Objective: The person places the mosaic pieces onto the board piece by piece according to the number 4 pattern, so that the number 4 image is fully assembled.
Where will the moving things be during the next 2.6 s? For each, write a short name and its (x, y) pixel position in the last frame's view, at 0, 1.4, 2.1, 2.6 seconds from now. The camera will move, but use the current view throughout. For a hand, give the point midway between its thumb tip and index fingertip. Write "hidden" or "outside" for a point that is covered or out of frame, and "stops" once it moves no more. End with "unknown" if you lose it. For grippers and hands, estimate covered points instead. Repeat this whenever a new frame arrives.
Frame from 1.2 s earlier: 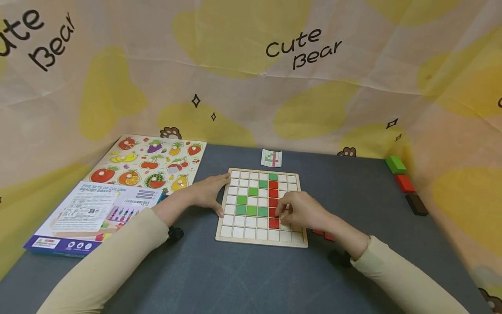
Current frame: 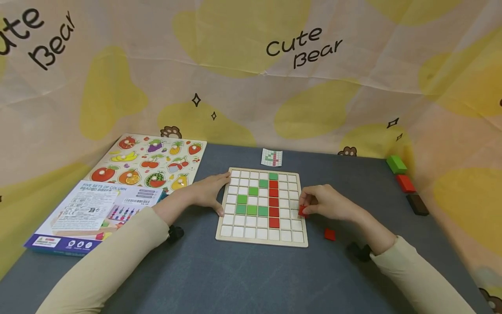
red square mosaic tile: (302, 210) (274, 235) stops
red square mosaic tile: (330, 235) (330, 235) (326, 224) (304, 202)
right hand: (299, 213) (314, 228) (324, 226) (302, 203)

